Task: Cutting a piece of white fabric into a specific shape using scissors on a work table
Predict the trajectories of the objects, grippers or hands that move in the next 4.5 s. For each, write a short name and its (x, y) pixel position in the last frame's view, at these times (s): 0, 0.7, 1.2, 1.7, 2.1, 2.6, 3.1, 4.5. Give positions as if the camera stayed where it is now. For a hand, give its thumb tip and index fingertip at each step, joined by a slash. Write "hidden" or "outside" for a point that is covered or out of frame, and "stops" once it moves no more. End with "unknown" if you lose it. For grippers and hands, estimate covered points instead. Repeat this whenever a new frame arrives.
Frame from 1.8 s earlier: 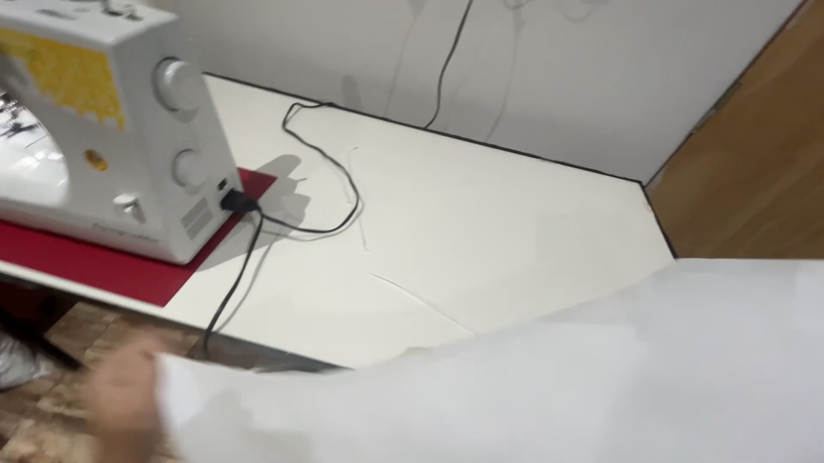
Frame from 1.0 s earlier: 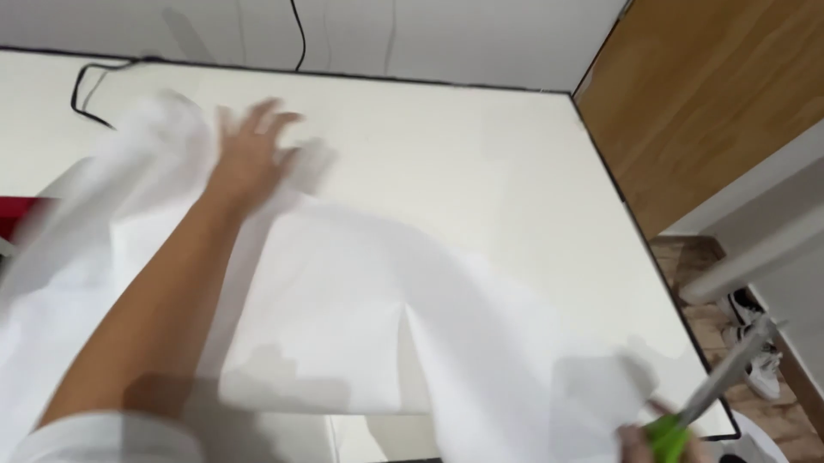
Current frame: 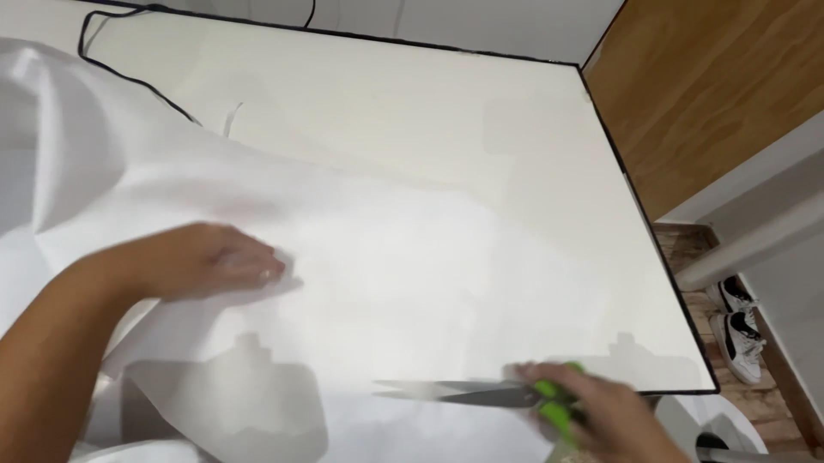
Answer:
large white fabric piece: (296, 302) (332, 289) (365, 290) (364, 290) (367, 294) (364, 292) (257, 258) (292, 260)
green-handled scissors: (521, 395) (641, 384) (651, 368) (643, 353) (642, 357) (631, 353) (613, 330) (589, 304)
left hand: (288, 276)/(300, 270) (437, 238)/(427, 238) (431, 243)/(423, 242) (433, 243)/(419, 251) (432, 246)/(421, 240) (430, 246)/(419, 245) (425, 244)/(419, 231) (431, 231)/(411, 237)
right hand: (545, 423)/(525, 368) (616, 381)/(601, 372) (664, 429)/(637, 385) (658, 415)/(633, 367) (657, 412)/(634, 372) (656, 403)/(633, 367) (617, 358)/(616, 345) (596, 338)/(593, 329)

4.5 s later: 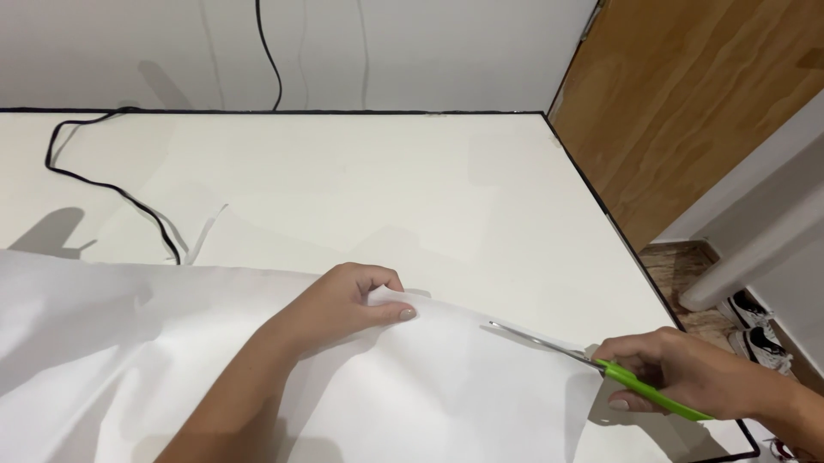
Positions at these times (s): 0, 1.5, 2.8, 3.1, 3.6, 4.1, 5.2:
large white fabric piece: (264, 367) (252, 359) (231, 371) (223, 365) (208, 361) (204, 357) (149, 374)
green-handled scissors: (595, 363) (570, 347) (550, 337) (543, 332) (525, 319) (523, 319) (487, 316)
left hand: (413, 311)/(392, 320) (415, 311)/(392, 319) (404, 309)/(400, 300) (396, 308)/(406, 279) (392, 309)/(415, 261) (395, 310)/(419, 250) (404, 324)/(405, 206)
right hand: (610, 402)/(604, 391) (610, 364)/(595, 376) (588, 356)/(560, 372) (559, 368)/(556, 369) (535, 354)/(528, 353) (534, 357)/(541, 355) (495, 352)/(495, 353)

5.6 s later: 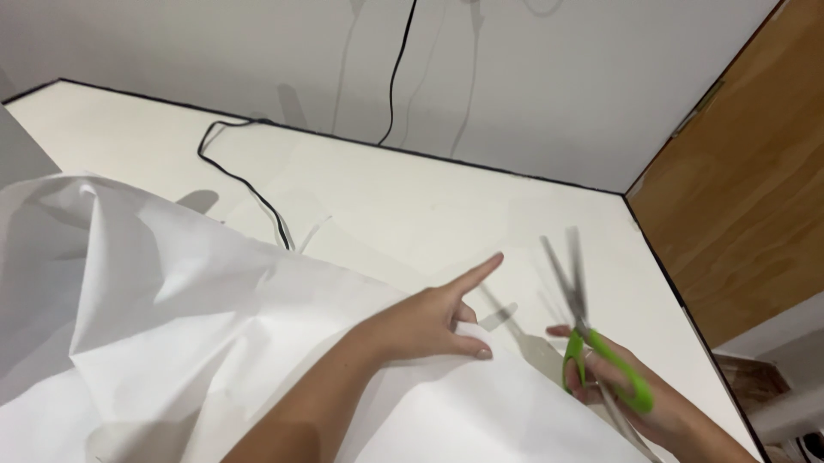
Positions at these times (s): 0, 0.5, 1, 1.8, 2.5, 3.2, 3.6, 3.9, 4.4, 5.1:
large white fabric piece: (264, 347) (256, 351) (266, 348) (246, 366) (273, 374) (271, 375) (269, 373) (268, 373) (268, 371) (264, 364)
green-handled scissors: (582, 328) (590, 275) (565, 273) (556, 345) (584, 430) (572, 431) (573, 433) (578, 440) (575, 441) (552, 427)
thin white fabric strip: (623, 424) (623, 366) (522, 318) (452, 177) stops
left hand: (490, 355)/(500, 252) (490, 362)/(508, 292) (488, 361)/(493, 312) (394, 341)/(373, 347) (409, 391)/(388, 396) (410, 392)/(387, 398) (409, 392)/(382, 394) (408, 393)/(382, 394) (409, 391)/(381, 394) (409, 383)/(404, 394)
right hand: (575, 360)/(549, 347) (600, 314)/(627, 240) (536, 315)/(551, 271) (530, 390)/(523, 369) outside/(573, 438) outside/(568, 461) outside outside outside (589, 451)/outside

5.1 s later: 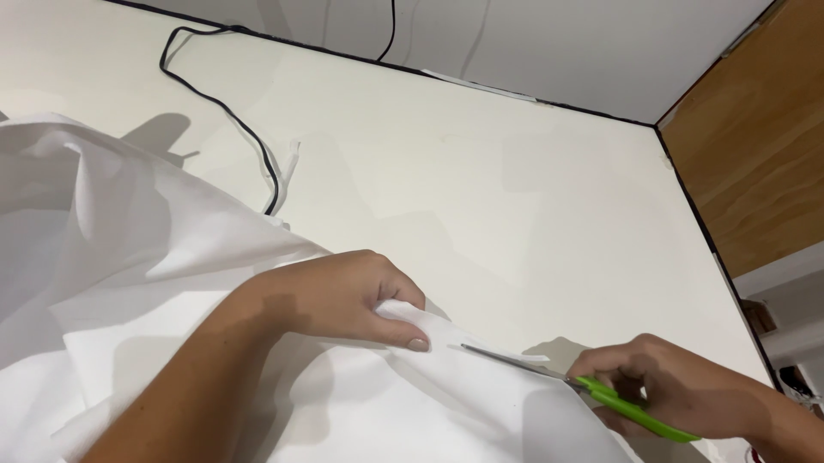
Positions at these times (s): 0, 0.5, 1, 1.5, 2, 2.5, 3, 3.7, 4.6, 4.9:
large white fabric piece: (251, 322) (246, 325) (248, 320) (233, 323) (233, 317) (216, 316) (214, 329) (213, 326) (201, 307) (199, 310)
green-handled scissors: (570, 381) (560, 375) (559, 368) (536, 358) (536, 357) (535, 348) (511, 345) (509, 343) (521, 336) (522, 335)
left hand: (421, 342)/(415, 351) (420, 342)/(418, 352) (424, 339)/(403, 350) (426, 342)/(416, 350) (426, 341)/(400, 347) (380, 287)/(359, 299) (380, 291)/(347, 301) (376, 290)/(343, 300) (379, 290)/(352, 301) (371, 309)/(392, 284)
right hand: (610, 406)/(587, 425) (620, 398)/(578, 416) (620, 388)/(565, 411) (591, 370)/(541, 388) (571, 373)/(538, 388) (548, 378)/(535, 373) (506, 386)/(491, 371) (523, 376)/(508, 374) (534, 368)/(518, 368) (532, 376)/(515, 366)

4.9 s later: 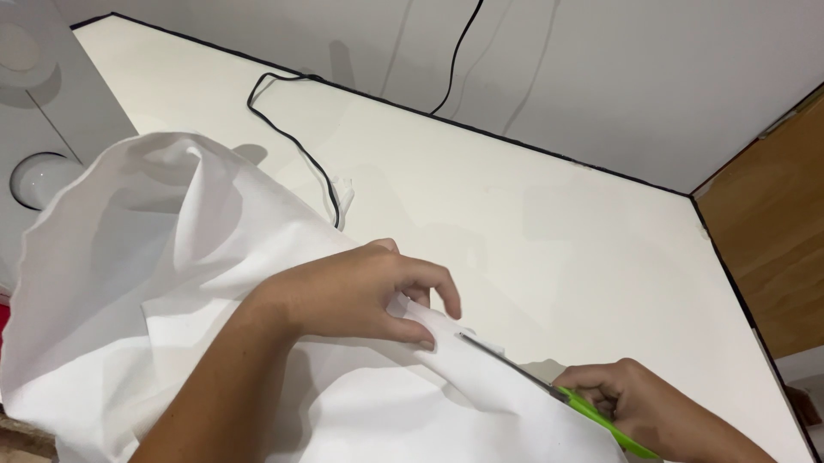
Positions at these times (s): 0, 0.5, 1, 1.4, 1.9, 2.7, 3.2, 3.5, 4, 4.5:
large white fabric piece: (277, 328) (277, 327) (273, 329) (276, 336) (272, 337) (282, 358) (287, 354) (285, 349) stops
green-handled scissors: (558, 392) (536, 383) (532, 381) (518, 370) (517, 369) (540, 363) (527, 366) (516, 356) (506, 349) (495, 341)
left hand: (429, 346)/(446, 325) (430, 347)/(484, 283) (427, 351)/(488, 278) (428, 352)/(491, 276) (425, 351)/(486, 274) (356, 249)/(345, 258) (355, 253)/(350, 261) stops
right hand: (567, 437)/(549, 424) (540, 422)/(533, 407) (533, 416)/(525, 410) (519, 400)/(512, 394) (518, 387)/(513, 392) (535, 415)/(516, 386) (515, 413)/(497, 394) (510, 392)/(514, 393) (505, 398)/(484, 375) (497, 390)/(472, 368)

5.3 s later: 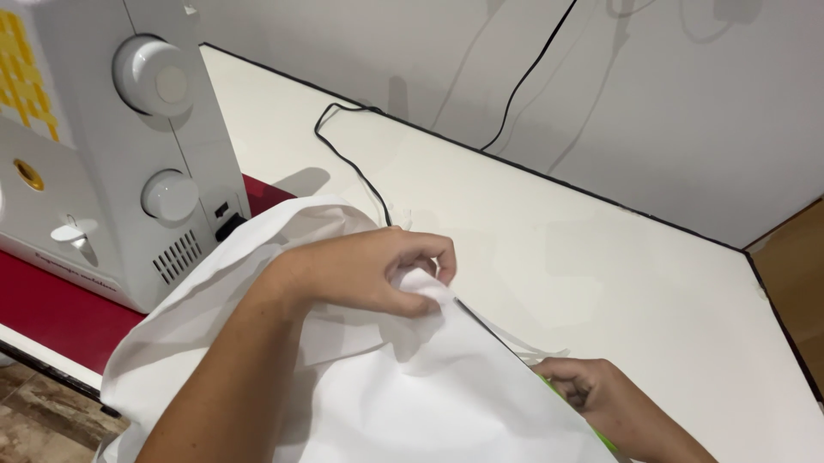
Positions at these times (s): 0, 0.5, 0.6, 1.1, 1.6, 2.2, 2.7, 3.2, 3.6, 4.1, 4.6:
large white fabric piece: (348, 354) (344, 347) (345, 346) (345, 350) (343, 354) (336, 362) (327, 361) (311, 371) (308, 364) (310, 364) (311, 356)
green-handled scissors: (534, 370) (518, 361) (516, 358) (516, 361) (519, 361) (515, 362) (512, 366) (506, 354) (496, 337) (489, 330) (483, 335)
left hand: (426, 303)/(431, 290) (437, 310)/(479, 270) (436, 311)/(483, 263) (436, 314)/(488, 250) (439, 315)/(490, 252) (435, 316)/(487, 246) (388, 282)/(399, 263) (364, 230)/(357, 243) (356, 228)/(355, 244) (409, 295)/(404, 252) (409, 294)/(454, 244)
right hand: (530, 417)/(511, 396) (516, 385)/(507, 385) (512, 382)/(504, 382) (510, 384)/(503, 385) (514, 387)/(503, 386) (512, 392)/(500, 383) (503, 396)/(493, 388) (494, 379)/(483, 373) (495, 373)/(478, 368) (489, 372)/(474, 367) (477, 362)/(472, 358)

